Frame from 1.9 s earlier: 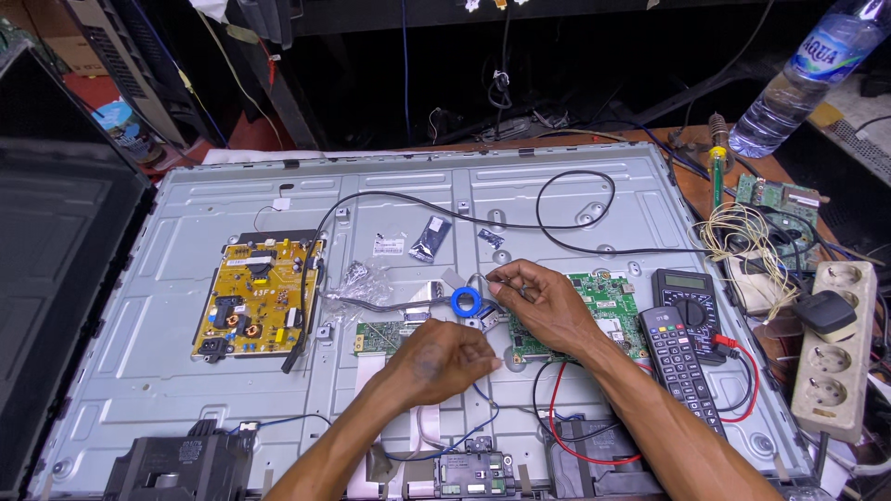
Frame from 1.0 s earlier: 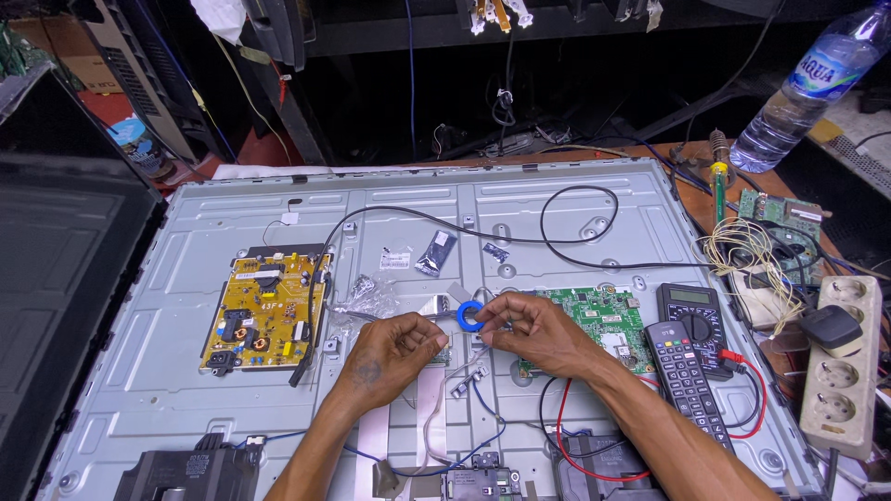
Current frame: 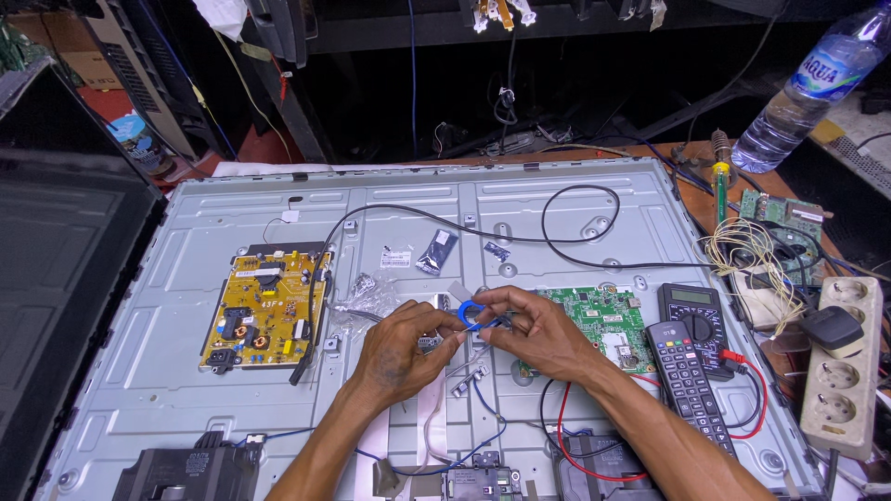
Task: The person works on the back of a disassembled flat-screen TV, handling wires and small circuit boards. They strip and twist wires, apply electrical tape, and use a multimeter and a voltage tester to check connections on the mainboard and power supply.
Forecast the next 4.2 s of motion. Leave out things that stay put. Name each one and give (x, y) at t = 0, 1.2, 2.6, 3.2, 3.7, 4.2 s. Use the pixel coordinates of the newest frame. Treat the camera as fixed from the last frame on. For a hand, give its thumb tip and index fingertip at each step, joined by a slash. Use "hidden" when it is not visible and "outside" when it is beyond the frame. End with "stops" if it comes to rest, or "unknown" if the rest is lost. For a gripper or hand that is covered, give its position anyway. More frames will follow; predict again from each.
blue electrical tape roll: (472, 315) (472, 316) (551, 310) (530, 301) stops
grey and black ribbon cable: (390, 317) (396, 312) (446, 317) (432, 316) (421, 314) (424, 314)
bundle of cream wires: (742, 250) (742, 250) (742, 250) (743, 240) (790, 241) (800, 217)
left hand: (460, 333)/(462, 329) (440, 317)/(436, 311) (546, 329)/(540, 328) (509, 322)/(507, 319) (490, 320)/(486, 314) (496, 319)/(494, 316)
right hand: (485, 335)/(476, 299) (474, 284)/(459, 273) (564, 336)/(569, 315) (749, 235)/(792, 188) (797, 222)/(816, 241) (795, 211)/(847, 201)

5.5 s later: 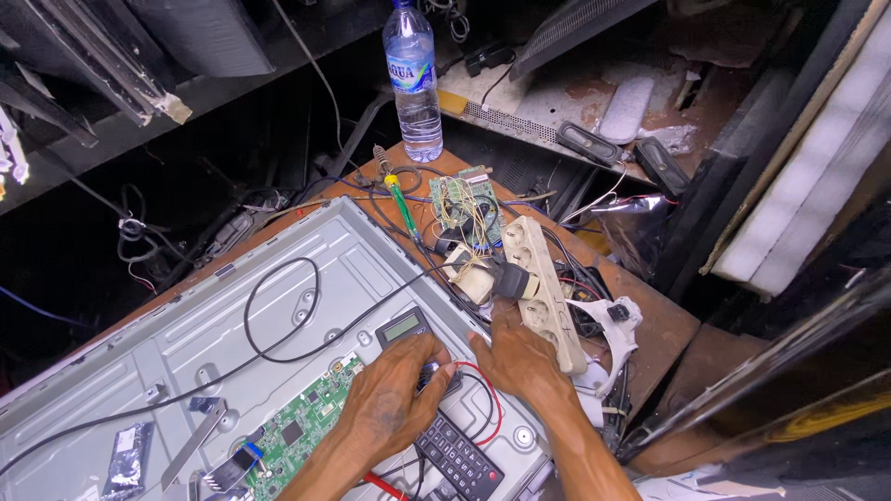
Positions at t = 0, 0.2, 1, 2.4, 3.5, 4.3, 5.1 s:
left hand: (449, 368)/(442, 370) (444, 363)/(438, 366) (477, 370)/(485, 354) (505, 341)/(496, 352) (494, 343)/(485, 360) (503, 353)/(503, 353) (569, 478)/(545, 443)
right hand: (471, 330)/(497, 305) (468, 328)/(499, 318) (500, 379)/(491, 326) (520, 445)/(562, 396) (507, 454)/(550, 389) outside outside/(597, 478)

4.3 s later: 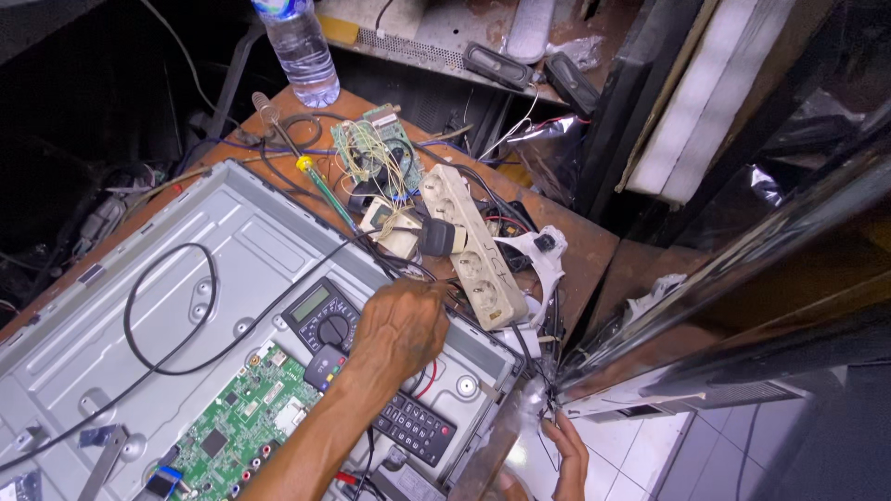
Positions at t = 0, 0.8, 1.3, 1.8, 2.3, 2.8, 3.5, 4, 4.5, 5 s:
beige power strip: (471, 248) (471, 248) (471, 248) (471, 248) (471, 248) (471, 248) (471, 248) (471, 248) (463, 244) (450, 247)
crumpled clear plastic wrap: (533, 398) (525, 401) (527, 398) (526, 380) (521, 373) (521, 371) (530, 370) hidden hidden hidden
left hand: (429, 307)/(429, 306) (509, 414)/(483, 386) (508, 425)/(501, 362) (513, 412)/(499, 376) (477, 371)/(468, 343) (440, 316)/(431, 322) (377, 272)/(367, 287) (272, 437)/(260, 452) (69, 447)/(60, 435) (79, 465)/outside
right hand: (501, 473)/(544, 425) (516, 432)/(538, 401) (533, 424)/(534, 423) (515, 409)/(526, 363) (508, 395)/(519, 348) (498, 402)/(534, 348) (450, 460)/(482, 385) (425, 375)/(439, 339) (434, 294)/(417, 257) (404, 269)/(404, 253)

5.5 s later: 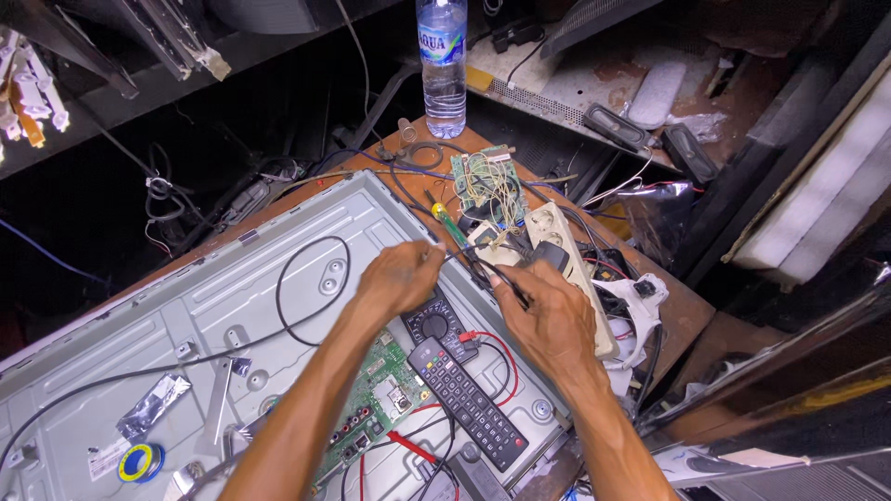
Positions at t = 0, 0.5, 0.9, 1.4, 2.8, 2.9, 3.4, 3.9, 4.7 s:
beige power strip: (569, 276) (569, 276) (569, 276) (569, 276) (583, 300) (580, 299) (585, 305) (584, 300) (591, 315)
green and yellow soldering iron: (452, 231) (453, 246) (460, 254) (462, 325) (319, 169) (321, 162) (192, 132) (182, 190) (525, 301)
left hand: (440, 264)/(438, 276) (454, 239)/(442, 226) (483, 270)/(478, 290) (483, 356)/(471, 378) (473, 306)/(424, 290) (472, 300)/(416, 286) (384, 219)/(320, 239) (317, 221)/(292, 262) (569, 416)/(539, 383)
right hand: (498, 285)/(493, 272) (513, 308)/(512, 284) (522, 311)/(518, 294) (549, 318)/(543, 301) (535, 377)/(553, 331) (535, 374)/(545, 343) (597, 381)/(573, 376) (555, 363)/(549, 338) outside

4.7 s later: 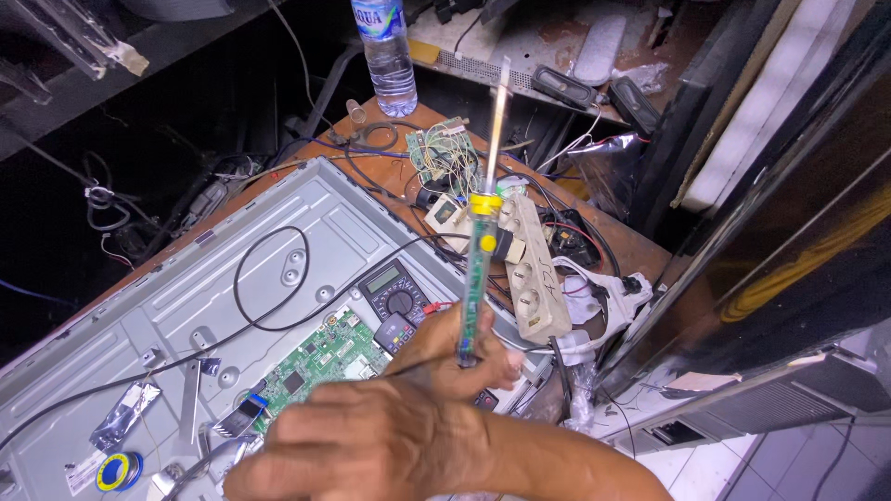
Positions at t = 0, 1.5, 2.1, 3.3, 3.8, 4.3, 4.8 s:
beige power strip: (532, 267) (529, 277) (515, 245) (530, 252) stops
green and yellow soldering iron: (479, 264) (298, 211) (439, 253) (535, 269) (549, 278) (544, 274) (559, 280)
left hand: (517, 365)/(490, 339) (418, 300)/(365, 296) (486, 312)/(466, 311) (536, 326)/(523, 329) (546, 349)/(543, 333) (533, 333)/(529, 322) (541, 336)/(531, 328)
right hand: outside/(237, 476) (520, 337)/(546, 291) (505, 325)/(543, 280) (512, 411)/(559, 352) (530, 370)/(587, 310) (527, 383)/(589, 326) (510, 461)/(516, 453)

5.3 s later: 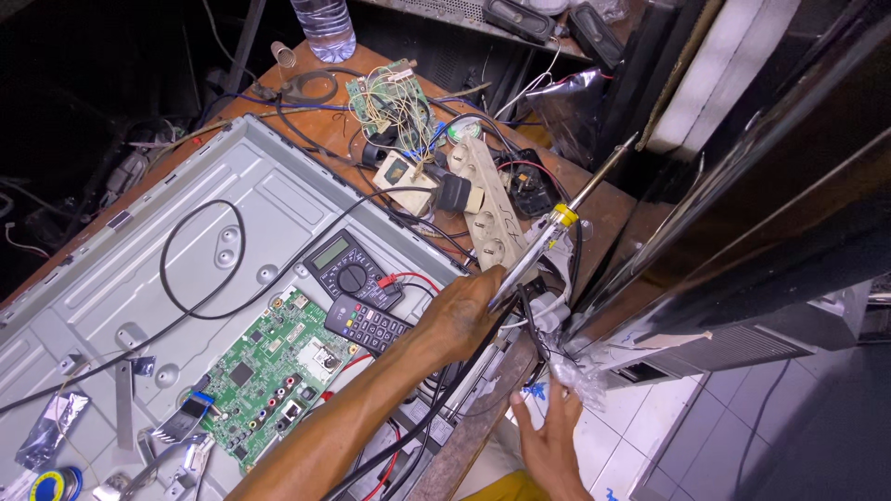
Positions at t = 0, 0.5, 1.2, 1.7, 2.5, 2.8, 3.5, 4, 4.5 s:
beige power strip: (490, 210) (490, 210) (490, 210) (490, 210) (490, 210) (490, 210) (477, 229) stops
green and yellow soldering iron: (535, 252) (533, 250) (518, 250) (486, 231) (301, 156) (205, 156) (204, 161) (63, 146) (43, 140)
black remote control: (383, 333) (383, 333) (383, 333) (389, 347) stops
crumpled clear plastic wrap: (575, 373) (591, 369) (578, 371) (583, 368) (574, 367) (555, 375) hidden hidden hidden
left hand: (507, 306)/(504, 299) (496, 310)/(501, 295) (490, 309)/(485, 297) (470, 295)/(468, 282) (357, 222)/(342, 227) (303, 208)/(284, 218) (307, 218)/(285, 233) (219, 185)/(198, 201) (266, 217)/(208, 236)
right hand: (517, 396)/(547, 365) (550, 373)/(546, 385) (524, 369)/(538, 374) (536, 370)/(527, 380) (518, 376)/(520, 368) (511, 431)/(532, 387) (463, 337)/(459, 310) (469, 355)/(467, 335) (407, 300)/(402, 266)

